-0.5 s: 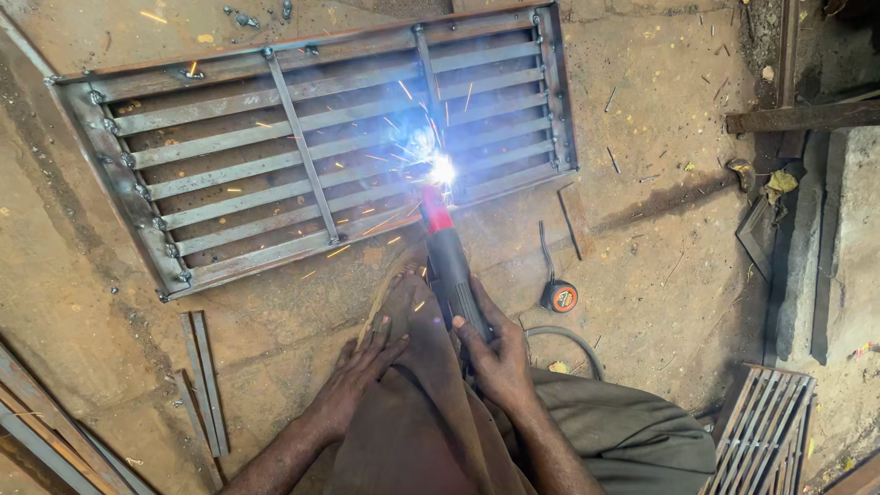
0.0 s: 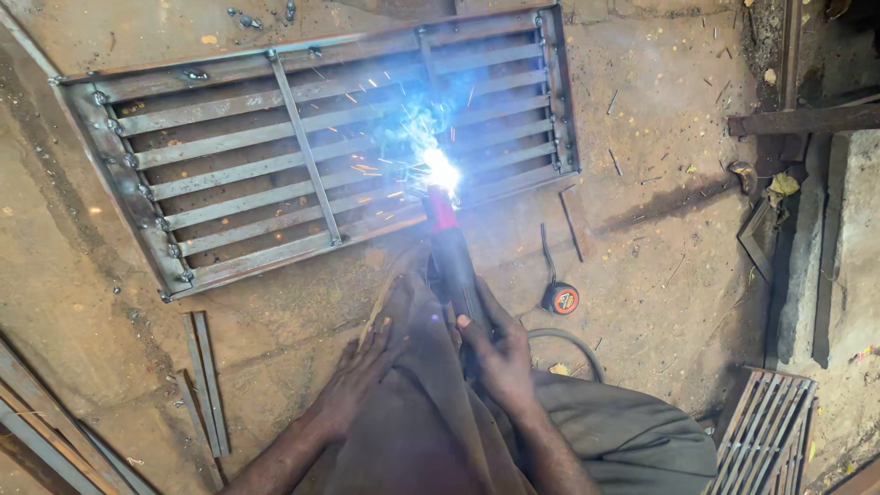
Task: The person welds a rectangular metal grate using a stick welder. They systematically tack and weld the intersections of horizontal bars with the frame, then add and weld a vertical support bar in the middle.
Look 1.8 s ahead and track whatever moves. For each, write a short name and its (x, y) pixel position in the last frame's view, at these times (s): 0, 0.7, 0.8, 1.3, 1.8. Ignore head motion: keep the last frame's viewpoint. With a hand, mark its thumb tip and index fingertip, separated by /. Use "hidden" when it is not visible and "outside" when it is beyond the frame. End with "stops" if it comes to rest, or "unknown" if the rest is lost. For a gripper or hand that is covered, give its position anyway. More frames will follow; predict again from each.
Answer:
black and red welding electrode holder: (452, 268) (483, 263) (532, 257) (499, 198) (478, 177)
left hand: (372, 399)/(404, 336) (362, 361)/(392, 331) (350, 345)/(390, 331) (365, 376)/(351, 338) (338, 348)/(321, 351)
right hand: (462, 322)/(478, 279) (479, 333)/(505, 282) (510, 331)/(535, 285) (521, 231)/(505, 209) (489, 203)/(486, 182)

